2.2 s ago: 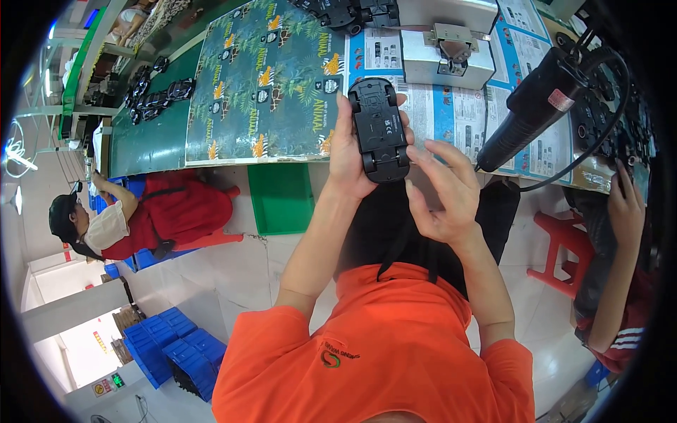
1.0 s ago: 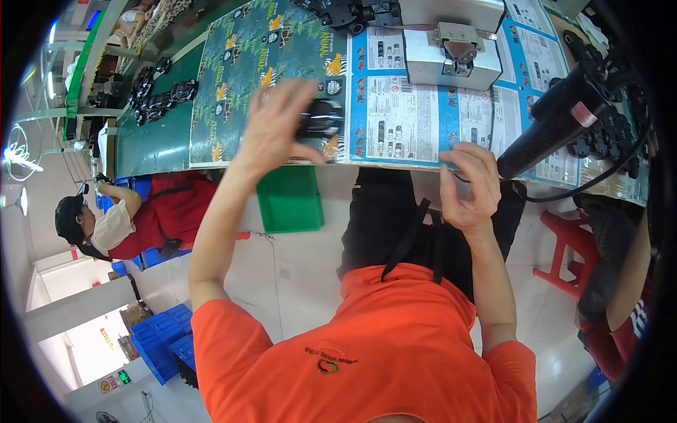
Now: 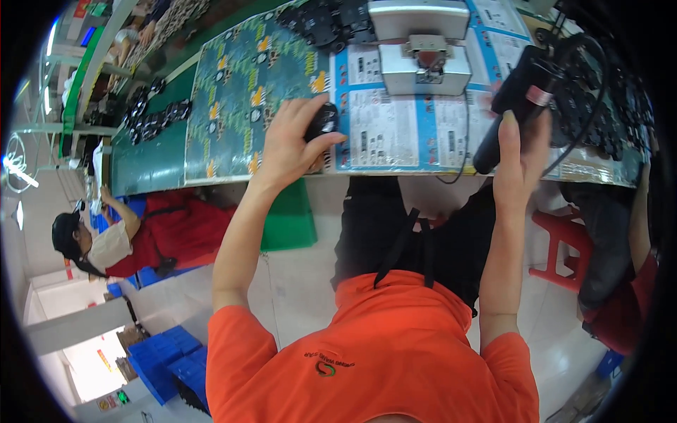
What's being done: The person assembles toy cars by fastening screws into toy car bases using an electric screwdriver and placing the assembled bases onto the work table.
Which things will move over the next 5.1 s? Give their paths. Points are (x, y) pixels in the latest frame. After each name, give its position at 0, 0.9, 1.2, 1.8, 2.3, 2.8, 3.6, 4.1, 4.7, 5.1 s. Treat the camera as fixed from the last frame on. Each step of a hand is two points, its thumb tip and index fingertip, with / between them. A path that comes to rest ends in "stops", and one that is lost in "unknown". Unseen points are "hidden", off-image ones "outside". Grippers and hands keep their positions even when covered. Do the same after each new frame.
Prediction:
black electric screwdriver: (516, 108) (526, 120) (518, 114) (509, 97) (490, 102) (507, 118) (505, 113) (507, 117) (515, 130) (562, 4)
black toy car body: (317, 122) (396, 153) (395, 154) (400, 156) (403, 157) (407, 158) (407, 159) (408, 159) (409, 160) (387, 151)
black toy car base plate: hidden (397, 153) (396, 154) (402, 156) (405, 156) (409, 158) (409, 158) (410, 158) (411, 159) (388, 151)
left hand: (340, 138)/(332, 100) (356, 105)/(413, 110) (358, 106)/(414, 112) (367, 109)/(417, 119) (371, 109)/(419, 113) (375, 110)/(419, 108) unknown
right hand: (501, 118)/(523, 86) (591, 106)/(526, 68) (576, 99)/(527, 42) (614, 163)/(519, 51) (566, 213)/(485, 42) (568, 201)/(518, 69) (570, 185)/(520, 61) (563, 185)/(516, 63) (582, 210)/(535, 93) unknown

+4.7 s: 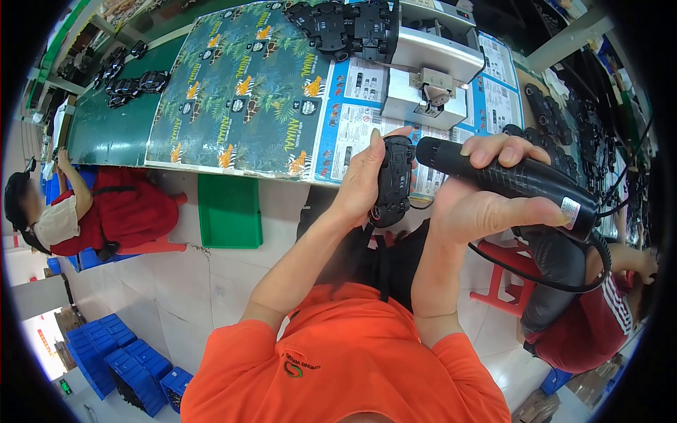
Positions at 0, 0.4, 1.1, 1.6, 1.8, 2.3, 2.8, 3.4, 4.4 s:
black electric screwdriver: (508, 178) (569, 78) (482, 191) (470, 198) (474, 202) (561, 68) (539, 70) (540, 76) (543, 78)
black toy car body: (392, 182) (373, 170) (362, 153) (369, 155) (370, 154) (369, 156) outside outside (321, 113)
black toy car base plate: (395, 182) (374, 170) (363, 153) (370, 155) (372, 153) (370, 156) hidden hidden (357, 80)
left hand: (372, 131)/(408, 133) (358, 135)/(389, 127) (370, 149)/(370, 113) (381, 151)/(378, 116) (380, 149)/(378, 115) (369, 131)/(378, 115) outside outside (257, 93)/(325, 64)
right hand: (554, 248)/(531, 151) (625, 103)/(605, 78) (494, 181)/(493, 158) (426, 206)/(438, 175) (454, 198)/(467, 179) (621, 83)/(598, 63) (573, 65)/(556, 60) (556, 65)/(545, 58) (365, 128)/(396, 100)

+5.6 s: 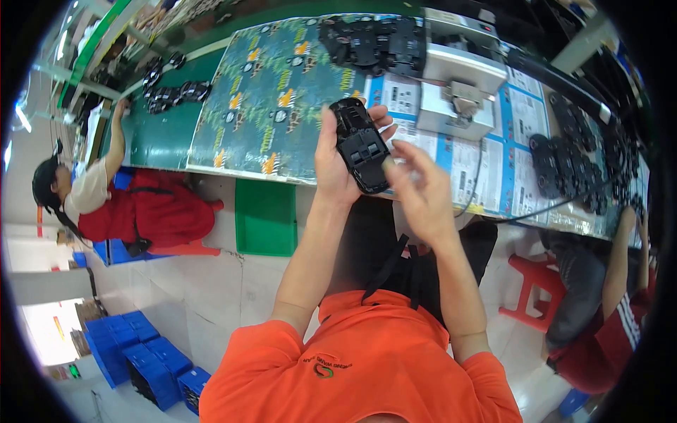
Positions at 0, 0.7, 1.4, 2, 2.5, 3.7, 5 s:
black electric screwdriver: (555, 82) (555, 82) (555, 82) (555, 82) (555, 82) (525, 81) (500, 132)
black toy car body: (361, 145) (561, 245) (604, 147) hidden hidden hidden hidden
black toy car: hidden hidden hidden (605, 201) (458, 198) (409, 160) (416, 165)
left hand: (317, 112)/(363, 103) (449, 174)/(452, 153) (512, 185)/(517, 173) (486, 189)/(488, 179) (459, 190)/(469, 171) (415, 144)/(419, 139) (429, 151)/(431, 143)
right hand: (391, 165)/(397, 147) (539, 257)/(572, 247) (594, 149)/(602, 158) (606, 202)/(612, 211) (481, 211)/(486, 193) (588, 132)/(496, 41) (542, 173)/(511, 106)

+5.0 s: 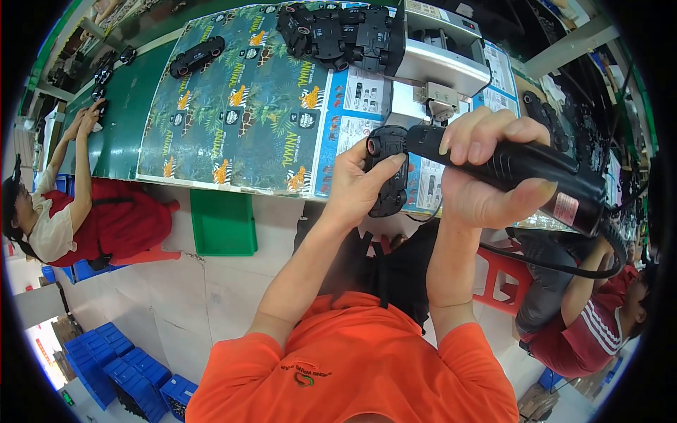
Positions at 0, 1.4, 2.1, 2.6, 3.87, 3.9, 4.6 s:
black electric screwdriver: (506, 169) (490, 174) (544, 129) (514, 114) (471, 214) (465, 219) (503, 223)
black toy car: (387, 171) (382, 173) (352, 169) (346, 167) (323, 165) (315, 173) (73, 163)
left hand: (402, 157)/(404, 148) (404, 169)/(406, 162) (365, 153)/(360, 120) (374, 158)/(367, 122) (369, 130)/(374, 127) (367, 127)/(376, 130) (190, 85)/(173, 54)
right hand: (541, 215)/(512, 130) (512, 262)/(489, 163) (587, 139)/(551, 92) (532, 90)/(488, 85) (483, 266)/(440, 192) (479, 271)/(439, 194) (513, 239)/(486, 195)

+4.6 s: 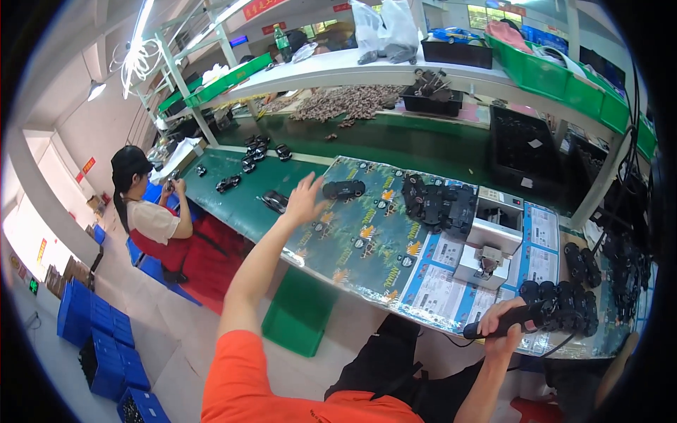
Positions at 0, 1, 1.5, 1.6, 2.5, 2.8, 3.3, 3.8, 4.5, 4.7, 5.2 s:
black electric screwdriver: (508, 320) (562, 368) (572, 363) (577, 345) (522, 267) (509, 277) (504, 280) (499, 287) (514, 241) (521, 254) (493, 308)
black toy car: (530, 297) (526, 301) (518, 313) (495, 317) (448, 306) (447, 309) (445, 311) (444, 314) (429, 294) (433, 295) (435, 295)
left hand: (326, 207)/(321, 178) (526, 309)/(535, 288) (532, 322)/(527, 291) (511, 321)/(509, 292) (455, 296)/(456, 281) (459, 300)/(461, 286) (457, 304)/(460, 291) (457, 306)/(460, 294) (440, 295)/(441, 272) (442, 292)/(441, 270) (446, 294)/(447, 273)
right hand: (515, 331)/(505, 311) (564, 394)/(554, 360) (569, 382)/(568, 345) (590, 367)/(588, 327) (545, 254)/(526, 243) (525, 268)/(512, 255) (510, 278)/(502, 261) (494, 289)/(494, 272) (504, 223)/(504, 221) (522, 235)/(508, 237) (503, 314)/(490, 295)

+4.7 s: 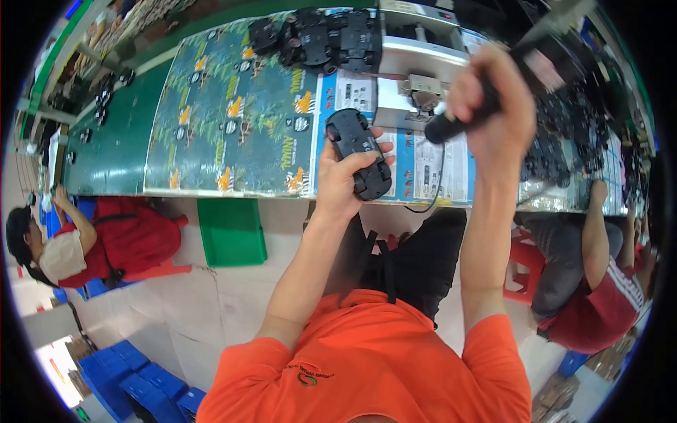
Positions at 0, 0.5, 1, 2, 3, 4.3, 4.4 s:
black electric screwdriver: (502, 91) (478, 190) (482, 195) (489, 23) (499, 150) (466, 196) (466, 196)
right hand: (500, 60)/(471, 61) (503, 206)/(463, 163) (523, 253)/(474, 177) outside (545, 134)/(504, 114) (455, 234)/(456, 193) (447, 232)/(449, 191)

